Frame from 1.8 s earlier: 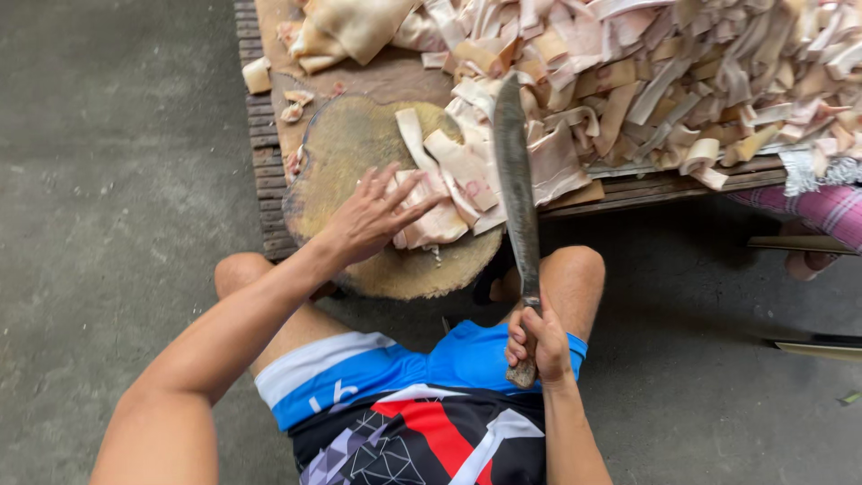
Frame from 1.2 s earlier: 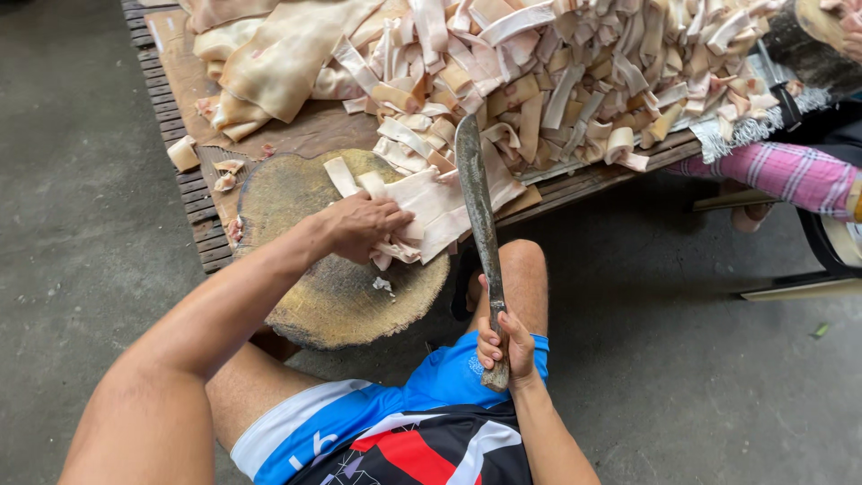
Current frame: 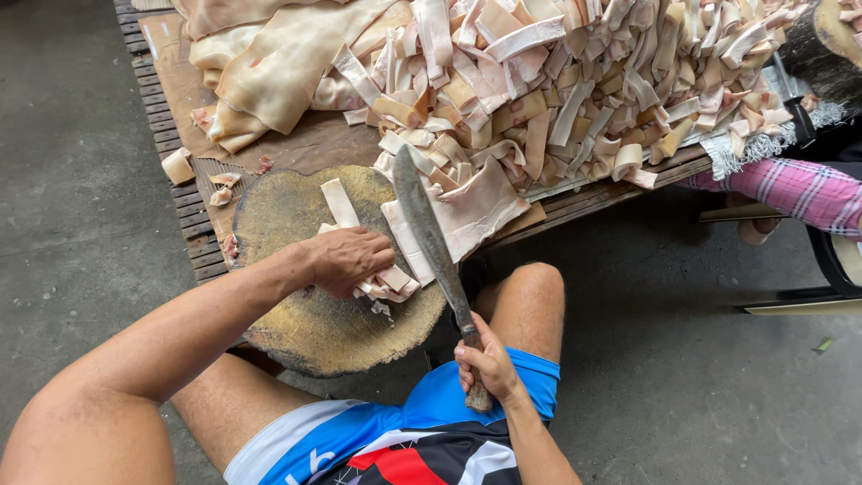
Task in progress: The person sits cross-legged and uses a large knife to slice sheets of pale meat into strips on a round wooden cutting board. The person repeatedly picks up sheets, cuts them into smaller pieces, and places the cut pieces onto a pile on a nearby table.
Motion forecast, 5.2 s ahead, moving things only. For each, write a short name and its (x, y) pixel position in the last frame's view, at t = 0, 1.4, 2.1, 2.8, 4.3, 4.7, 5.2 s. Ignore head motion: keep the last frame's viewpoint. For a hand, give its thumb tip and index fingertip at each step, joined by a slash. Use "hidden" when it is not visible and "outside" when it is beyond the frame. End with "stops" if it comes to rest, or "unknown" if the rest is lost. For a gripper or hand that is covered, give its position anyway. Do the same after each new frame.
large knife: (439, 263) (437, 262) (522, 243) (368, 262) (439, 220) (395, 251) (377, 284)
bunch of pale meat strips: (381, 273) (635, 28) hidden hidden hidden hidden hidden
short pale meat sheet: (465, 216) (465, 216) (426, 221) (315, 293) (320, 296) (314, 297) (322, 309)
left hand: (358, 283)/(373, 267) (628, 0)/outside (386, 229)/(385, 211) (236, 299)/(239, 281) (248, 301)/(251, 286) (254, 300)/(258, 284) (257, 298)/(263, 286)
right hand: (457, 351)/(459, 308) (452, 331)/(450, 294) (509, 335)/(506, 297) (418, 342)/(412, 304) (472, 377)/(484, 344) (444, 351)/(441, 311) (422, 355)/(416, 319)

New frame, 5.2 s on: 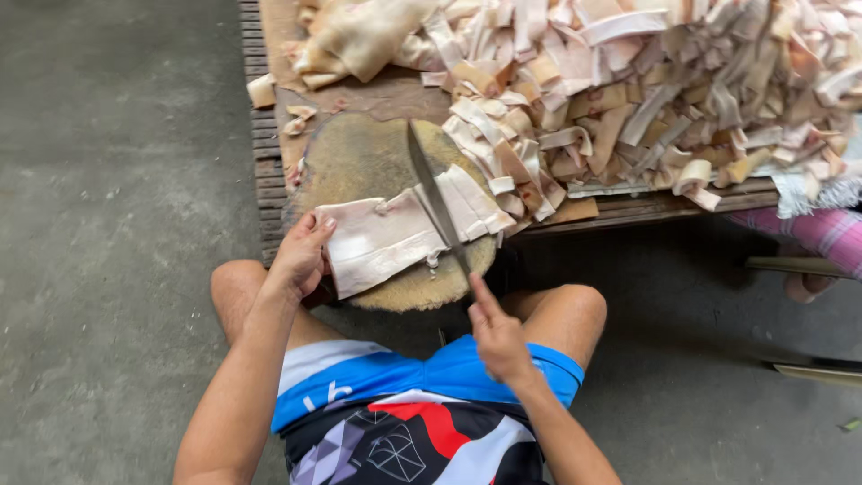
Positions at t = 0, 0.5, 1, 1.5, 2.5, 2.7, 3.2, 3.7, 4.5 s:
large knife: (444, 222) (415, 224) (440, 147) (427, 194) (388, 220) (427, 228) (589, 218) (614, 220) (550, 204)
bunch of pale meat strips: (471, 202) (471, 202) (471, 202) (471, 202) (471, 202) (471, 202) (506, 182) (597, 104) hidden
left hand: (327, 215)/(333, 206) (333, 217)/(336, 206) (359, 244)/(354, 242) (364, 252)/(362, 252) (344, 257)/(347, 259) (355, 267)/(362, 232) (454, 218)/(516, 192) (508, 159)/(514, 138) (463, 118)/(462, 102)
right hand: (473, 299)/(475, 264) (451, 311)/(450, 276) (489, 320)/(501, 275) (476, 310)/(479, 267) (431, 322)/(428, 283) (466, 310)/(468, 269) (568, 297)/(570, 258) (586, 291)/(590, 256) (532, 298)/(539, 263)

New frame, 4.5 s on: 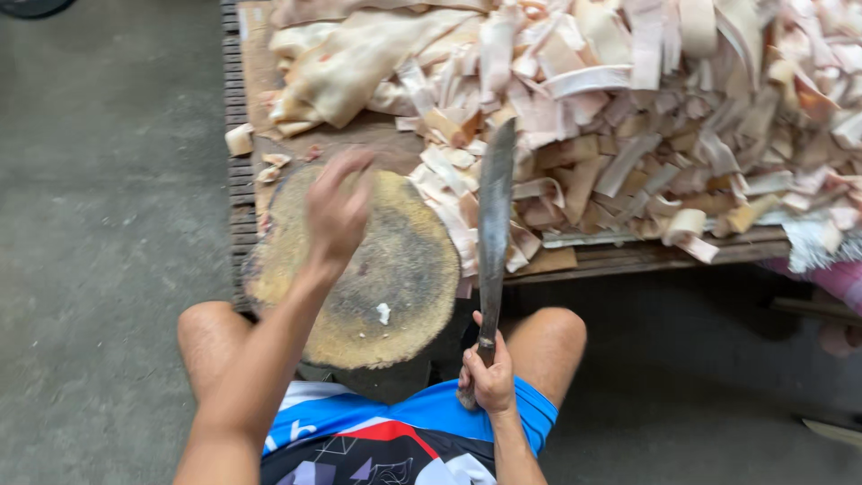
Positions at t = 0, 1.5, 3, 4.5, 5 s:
large knife: (492, 256) (442, 240) (461, 273) (445, 250) (450, 267)
left hand: (374, 182)/(375, 165) (271, 224)/(285, 202) (314, 169)/(326, 166) (285, 166)/(289, 163) (334, 47)/outside
right hand: (467, 354)/(480, 316) (440, 326)/(467, 283) (453, 368)/(482, 321) (434, 343)/(462, 293) (449, 355)/(474, 305)

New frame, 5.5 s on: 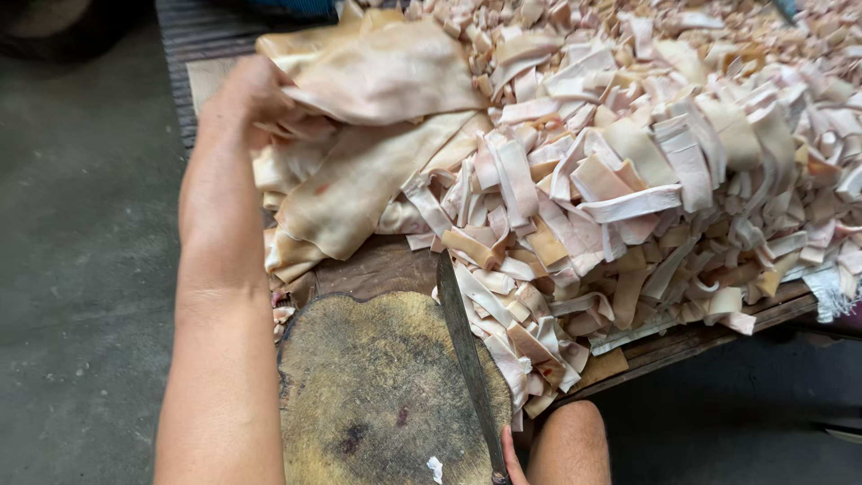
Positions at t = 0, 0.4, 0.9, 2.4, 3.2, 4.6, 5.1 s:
large knife: (470, 370) (477, 364) (468, 362) (624, 384) (472, 344) (407, 422) outside
long pale meat sheet: (377, 78) (400, 101) (387, 87) hidden (373, 417) (386, 395) (378, 382)
left hand: (307, 116)/(303, 95) (329, 177)/(329, 137) (297, 89)/(313, 83) unknown
right hand: (499, 480)/(512, 417) (495, 477)/(507, 417) (490, 466)/(502, 401) outside/(606, 455) (486, 411)/(476, 414) outside/(452, 480) outside

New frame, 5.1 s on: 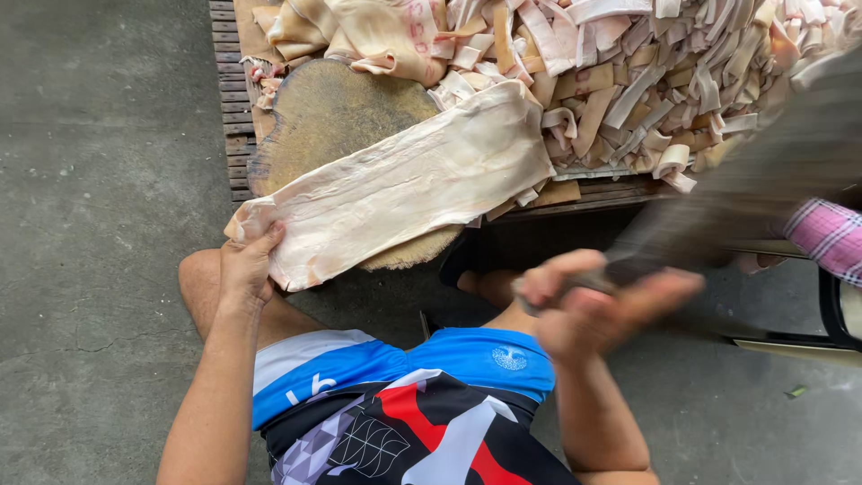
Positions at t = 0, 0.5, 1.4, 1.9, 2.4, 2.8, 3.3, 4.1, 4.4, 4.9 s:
large knife: (734, 189) (445, 173) (410, 196) (538, 134) (457, 140) (391, 209) (466, 142) (469, 139) (467, 157) (422, 171)
long pale meat sheet: (397, 186) (394, 200) (348, 219) (357, 220) (349, 214) (346, 228) (373, 212) (331, 204) (358, 216) (358, 215)
left hand: (282, 225)/(273, 208) (285, 230)/(277, 210) (299, 237)/(289, 217) (312, 227)/(305, 203) (315, 221)/(305, 200) (318, 220)/(312, 202) (332, 203)/(336, 198) (312, 219)/(303, 209) (338, 245)/(341, 251) (339, 253)/(336, 240)
right hand: (551, 291)/(592, 264) (472, 276)/(478, 238) (447, 288)/(449, 254) (496, 298)/(517, 268) (484, 270)/(493, 225) (432, 288)/(428, 254) (482, 292)/(500, 249) (490, 295)/(510, 246) (487, 323)/(507, 284) (465, 290)/(467, 247)

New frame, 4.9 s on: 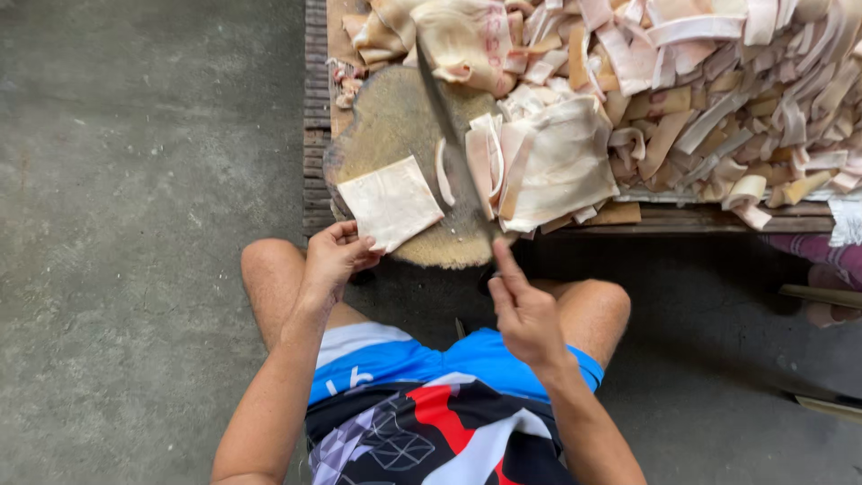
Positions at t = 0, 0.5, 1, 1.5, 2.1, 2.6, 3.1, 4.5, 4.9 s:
large knife: (459, 162) (422, 198) (456, 151) (499, 145) (380, 190) (442, 230) (568, 221) (546, 219) (548, 222)
long pale meat sheet: (391, 203) (389, 209) (395, 212) (392, 211) (369, 203) (412, 212) (428, 231) hidden hidden
bunch of pale meat strips: (482, 164) (482, 164) (482, 164) (482, 164) (482, 164) (482, 164) (482, 164) (485, 179) (532, 173)
left hand: (369, 240)/(366, 227) (375, 247)/(370, 226) (389, 248)/(379, 227) (377, 243)/(382, 237) (383, 215)/(360, 201) (396, 202)/(390, 206) (506, 199)/(537, 159) (406, 219)/(419, 206) (423, 239)/(494, 198)
right hand: (493, 285)/(499, 241) (456, 292)/(457, 253) (467, 301)/(487, 267) (495, 305)/(519, 258) (421, 292)/(423, 252) (481, 326)/(492, 283) (549, 308)/(552, 276) (529, 305)/(534, 272) (529, 305)/(534, 272)

